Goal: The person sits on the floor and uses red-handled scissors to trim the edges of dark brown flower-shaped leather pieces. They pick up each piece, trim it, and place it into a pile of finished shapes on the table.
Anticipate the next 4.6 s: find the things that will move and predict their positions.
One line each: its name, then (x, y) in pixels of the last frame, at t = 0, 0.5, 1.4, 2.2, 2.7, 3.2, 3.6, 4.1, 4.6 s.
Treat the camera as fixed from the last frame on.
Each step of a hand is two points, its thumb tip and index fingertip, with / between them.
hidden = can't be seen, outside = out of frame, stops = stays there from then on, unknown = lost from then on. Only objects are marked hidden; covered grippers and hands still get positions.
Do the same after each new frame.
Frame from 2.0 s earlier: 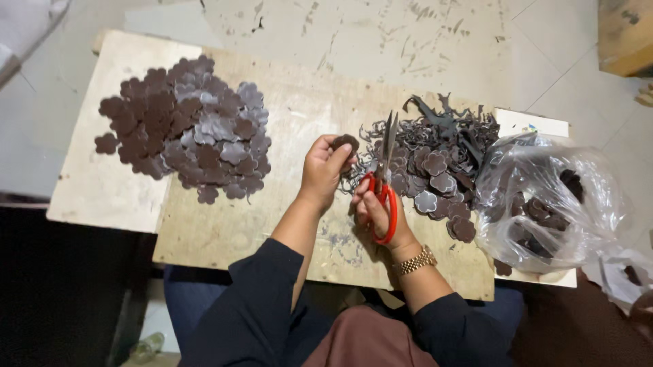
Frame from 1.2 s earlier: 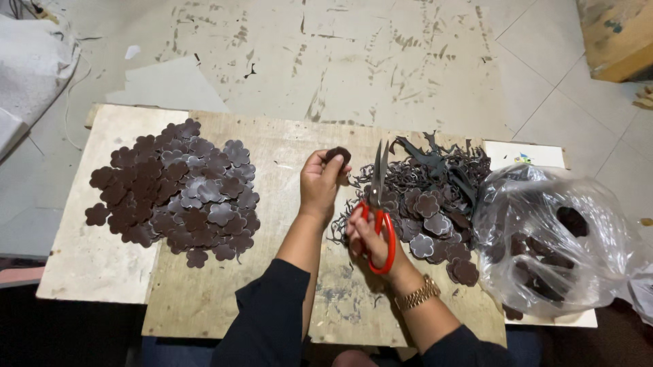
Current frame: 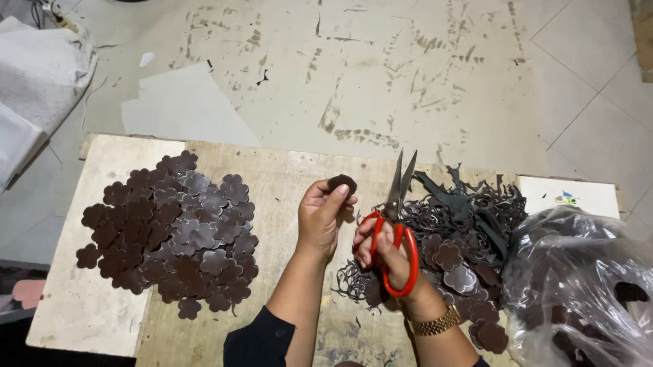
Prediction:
red-handled scissors: (391, 219) (379, 235) (373, 241) (375, 240) stops
dark brown leather flower piece: (342, 187) (356, 197) (352, 203) stops
left hand: (343, 187)/(341, 184) (358, 201)/(357, 198) (354, 205)/(357, 209) (355, 205)/(358, 207) (354, 208)/(358, 208) (353, 205)/(353, 204) (353, 206)/(356, 209) (353, 206)/(358, 211) (355, 205)/(358, 205)
right hand: (383, 233)/(364, 231) (368, 265)/(359, 242) (374, 271)/(353, 248) (376, 267)/(354, 247) (380, 261)/(364, 261) (382, 267)/(362, 264) (384, 270)/(355, 259) (389, 275)/(355, 256) (384, 271)/(362, 266)

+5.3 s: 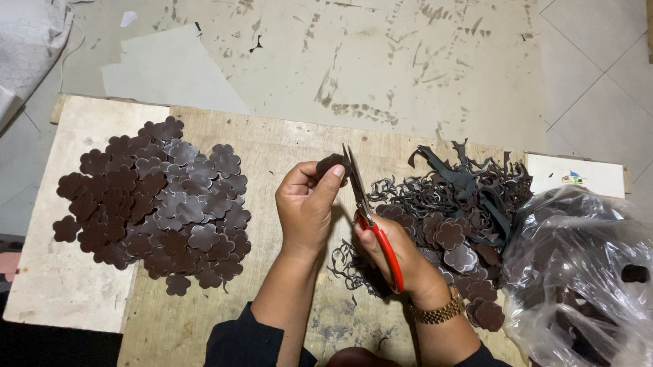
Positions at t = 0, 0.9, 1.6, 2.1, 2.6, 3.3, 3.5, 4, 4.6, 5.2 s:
red-handled scissors: (367, 217) (369, 219) (368, 219) (368, 220) (369, 219) (421, 344) outside outside outside outside
dark brown leather flower piece: (333, 167) (334, 174) (333, 171) (333, 169) (340, 171) (374, 258) (379, 311) outside (368, 328) (357, 323)
left hand: (337, 170)/(336, 169) (342, 175)/(336, 178) (341, 174)/(334, 172) (338, 173)/(333, 168) (341, 174)/(338, 173) (379, 275)/(373, 256) (385, 330)/(375, 312) outside (376, 341)/(366, 338) (363, 342)/(358, 322)
right hand: (363, 229)/(361, 243) (372, 239)/(361, 245) (370, 237)/(361, 246) (364, 233)/(360, 245) (372, 244)/(348, 233) outside/(365, 327) outside outside outside outside

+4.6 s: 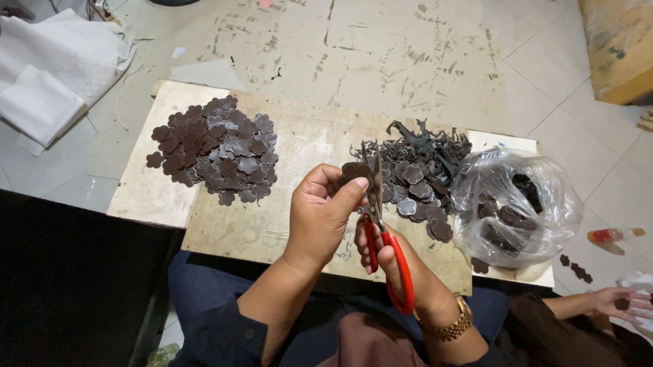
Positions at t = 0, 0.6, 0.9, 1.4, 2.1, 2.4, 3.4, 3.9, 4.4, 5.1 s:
dark brown leather flower piece: (356, 176) (350, 174) (352, 173) (357, 182) (358, 189) (355, 187) (362, 194) (367, 194) (352, 187) (354, 186)
right hand: (391, 251)/(359, 247) (383, 243)/(361, 250) (382, 244)/(363, 250) (392, 253)/(361, 247) (393, 249)/(359, 253) (385, 244)/(359, 251) (384, 238)/(358, 234) (391, 239)/(375, 252) (376, 234)/(370, 251) (386, 244)/(362, 249)

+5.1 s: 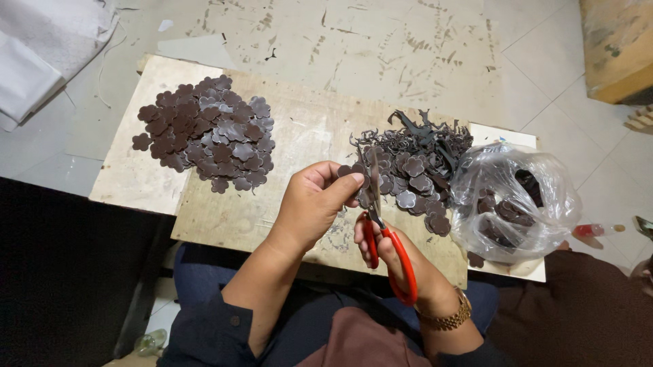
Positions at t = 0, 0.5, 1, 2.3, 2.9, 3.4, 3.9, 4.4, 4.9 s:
left hand: (358, 177)/(357, 184) (358, 174)/(357, 181) (356, 178)/(355, 183) (355, 178)/(349, 170) (351, 177)/(344, 166) (357, 180)/(352, 168) (354, 178)/(347, 167) (354, 182)/(347, 174) (361, 189)/(358, 191)

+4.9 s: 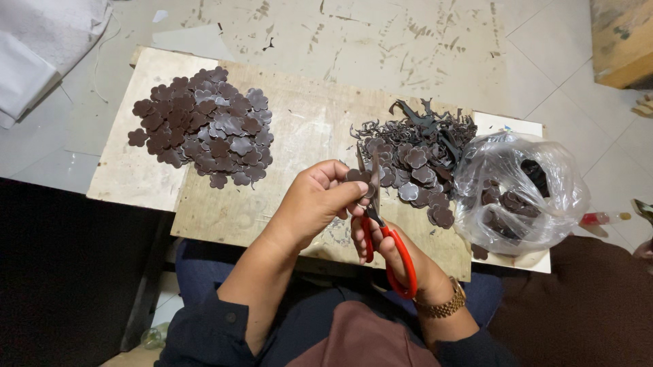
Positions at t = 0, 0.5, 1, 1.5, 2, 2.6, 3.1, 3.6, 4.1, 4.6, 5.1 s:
red-handled scissors: (373, 216) (373, 212) (374, 212) (373, 212) (370, 212) (367, 215) (365, 217) (369, 214) (369, 213) (384, 225) (406, 225)
dark brown leather flower piece: (359, 182) (364, 179) (361, 177) (354, 177) (348, 174) (341, 170) (335, 163) (346, 169) (352, 170) (295, 161) hidden
left hand: (360, 186)/(357, 188) (367, 183)/(359, 187) (365, 178)/(358, 184) (357, 170)/(359, 173) (350, 167)/(352, 168) (344, 164)/(346, 165) (342, 170)/(337, 161) (346, 174)/(346, 164) (352, 181)/(351, 154) (291, 169)/(292, 168) (335, 214)/(303, 169)
right hand: (392, 240)/(355, 236) (384, 238)/(350, 236) (377, 223)/(358, 236) (377, 222)/(363, 237) (371, 226)/(362, 240) (364, 229)/(359, 242) (360, 229)/(358, 245) (376, 237)/(350, 238) (371, 234)/(347, 238) (385, 232)/(367, 247) (394, 235)/(388, 241)

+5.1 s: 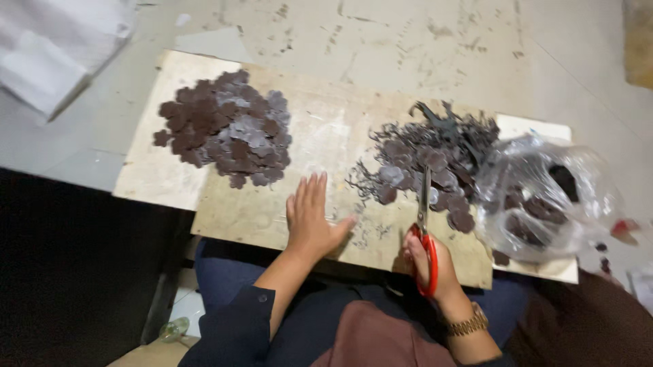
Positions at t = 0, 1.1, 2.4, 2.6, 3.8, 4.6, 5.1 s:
red-handled scissors: (423, 229) (435, 206) (375, 187) (374, 188) (374, 188) (377, 188) (379, 191)
left hand: (352, 216)/(320, 171) (388, 202)/(380, 181) (377, 192)/(374, 177) (375, 191)/(372, 176) stops
right hand: (411, 239)/(405, 245) (415, 201)/(419, 204) (377, 202)/(391, 193) stops

